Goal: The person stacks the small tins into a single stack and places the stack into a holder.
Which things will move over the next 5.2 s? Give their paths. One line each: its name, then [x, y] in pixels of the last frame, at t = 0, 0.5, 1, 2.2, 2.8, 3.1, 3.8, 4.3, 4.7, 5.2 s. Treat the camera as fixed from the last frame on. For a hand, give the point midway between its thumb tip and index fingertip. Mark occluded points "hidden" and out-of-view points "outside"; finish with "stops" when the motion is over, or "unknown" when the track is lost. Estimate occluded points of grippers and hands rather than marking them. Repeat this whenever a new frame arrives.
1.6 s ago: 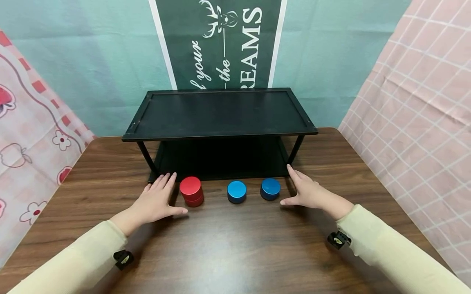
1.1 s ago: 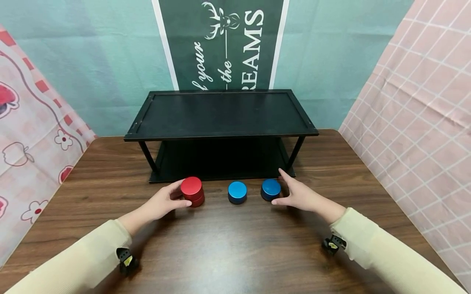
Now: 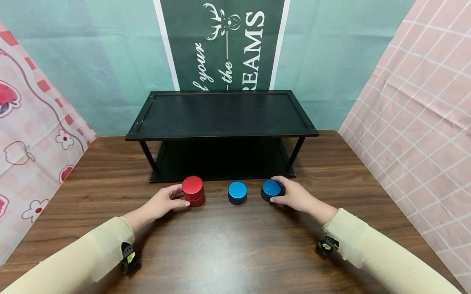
round blue tin: [271, 190] [272, 189] [272, 185] [276, 175] [277, 171] [276, 168] [269, 169] [260, 169] [254, 169] [249, 170]
right hand: [277, 190] [278, 188] [278, 185] [282, 175] [282, 171] [281, 169] [275, 168] [265, 169] [259, 169] [254, 169]

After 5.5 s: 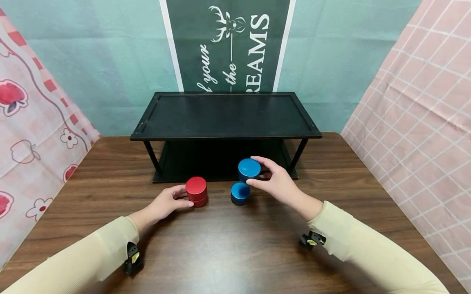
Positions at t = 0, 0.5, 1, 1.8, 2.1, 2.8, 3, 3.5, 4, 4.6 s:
round blue tin: [249, 170] [243, 169] [237, 170] [224, 173] [219, 173] [207, 176] [203, 176] [195, 180] stops
right hand: [254, 170] [248, 169] [241, 170] [228, 173] [224, 174] [211, 176] [207, 177] [199, 179] [199, 179] [210, 178]

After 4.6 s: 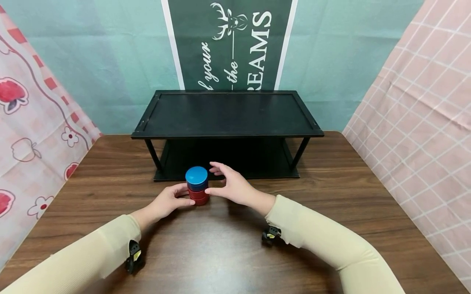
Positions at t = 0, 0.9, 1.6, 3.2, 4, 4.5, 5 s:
round blue tin: [242, 192] [242, 192] [242, 192] [243, 184] [245, 170] [243, 164] [234, 164]
right hand: [211, 177] [233, 177] [241, 182] [246, 184] [250, 170] [248, 164] unknown

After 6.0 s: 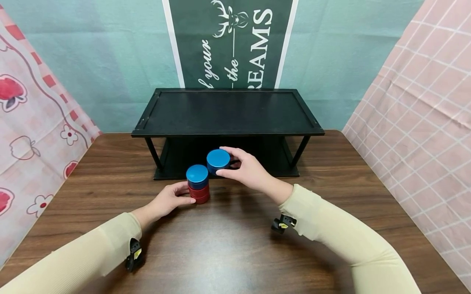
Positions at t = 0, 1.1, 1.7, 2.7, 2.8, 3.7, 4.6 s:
red tin stack: [199, 194] [199, 194] [199, 194] [200, 194] [201, 194] [216, 192] [233, 191]
round blue tin: [197, 176] [197, 176] [197, 176] [200, 183] [201, 183] [219, 182] [236, 179]
round blue tin: [219, 162] [196, 167] [197, 167] [198, 167] [199, 167] [218, 165] [236, 163]
right hand: [222, 160] [200, 165] [202, 167] [207, 193] [207, 193] [223, 192] [238, 189]

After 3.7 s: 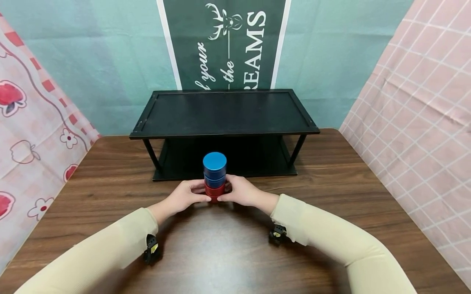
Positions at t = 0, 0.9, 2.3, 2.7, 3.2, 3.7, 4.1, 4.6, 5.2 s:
red tin stack: [214, 192] [230, 190] [236, 167] [237, 158] [239, 148] [239, 134] [238, 125] [236, 116] [235, 115]
round blue tin: [215, 181] [231, 178] [238, 152] [240, 141] [241, 129] [242, 113] [241, 103] [240, 95] [237, 95]
round blue tin: [215, 165] [232, 162] [240, 133] [242, 118] [244, 103] [243, 86] [243, 77] [241, 71] [239, 73]
right hand: [221, 191] [235, 189] [242, 166] [244, 158] [245, 147] [247, 134] [247, 124] [245, 116] [243, 114]

